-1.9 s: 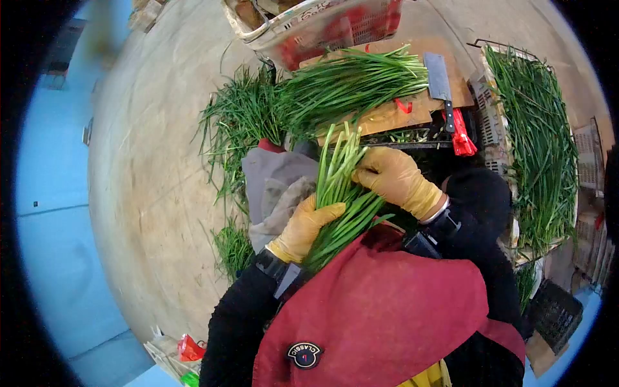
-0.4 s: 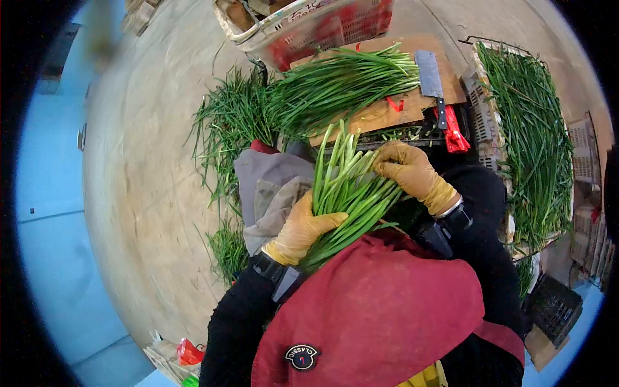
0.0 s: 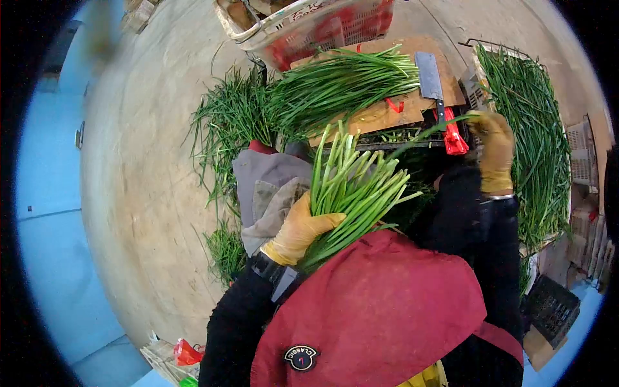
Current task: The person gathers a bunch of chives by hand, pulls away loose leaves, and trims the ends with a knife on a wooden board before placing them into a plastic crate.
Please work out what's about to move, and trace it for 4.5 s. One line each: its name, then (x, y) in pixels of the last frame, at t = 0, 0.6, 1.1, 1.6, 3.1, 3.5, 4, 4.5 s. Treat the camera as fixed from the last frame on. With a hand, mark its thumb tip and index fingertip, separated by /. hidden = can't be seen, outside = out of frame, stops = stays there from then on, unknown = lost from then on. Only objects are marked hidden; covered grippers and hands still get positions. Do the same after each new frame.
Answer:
bunch of green chives: (348, 201) (350, 203) (353, 204) (350, 209) (350, 214) (348, 209) (355, 205) (348, 188)
left hand: (344, 216)/(344, 189) (347, 219)/(345, 190) (346, 219)/(347, 193) (339, 205)/(353, 198) (337, 206)/(353, 191) (336, 207)/(348, 193) (346, 192)/(368, 197) (351, 241)/(360, 193)
right hand: (479, 117)/(474, 117) (384, 179)/(381, 167) (400, 148)/(402, 155) (396, 97)/(373, 94) (402, 230)/(393, 230) (393, 218)/(378, 187) (362, 170)/(341, 136) (369, 122)/(364, 106)

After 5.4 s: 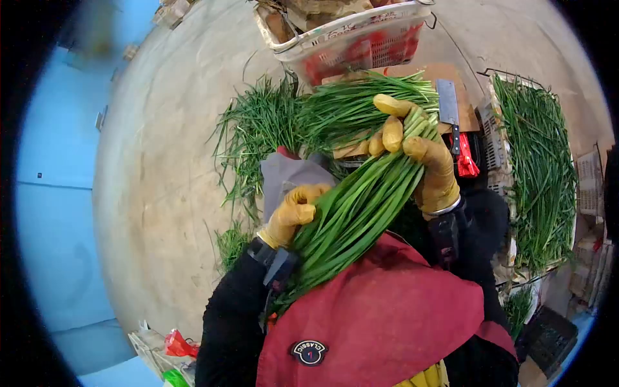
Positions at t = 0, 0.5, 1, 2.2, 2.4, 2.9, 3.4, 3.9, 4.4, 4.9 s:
bunch of green chives: (358, 211) (347, 206) (342, 188) (278, 238) (281, 242) (278, 238) (284, 239) (284, 242) (288, 238) (291, 240)
grey wiping cloth: hidden hidden hidden (341, 188) (350, 181) (349, 194) (367, 183) (357, 179) (342, 203) (350, 214)
left hand: (313, 213)/(316, 212) (276, 204)/(281, 195) (325, 225)/(352, 188) (281, 273)/(285, 250) (285, 272)/(290, 248) (279, 275)/(284, 256) (284, 277)/(292, 257) (290, 275)/(295, 261) (290, 277)/(291, 265) (286, 278)/(285, 266)
right hand: (415, 146)/(379, 101) (421, 127)/(393, 98) (378, 114)/(373, 100) (356, 177)/(350, 173) (310, 219)/(298, 214) (365, 172)/(355, 165) (340, 199)/(336, 193) (308, 214)/(298, 207) (333, 192)/(327, 192) (346, 196)/(345, 195)

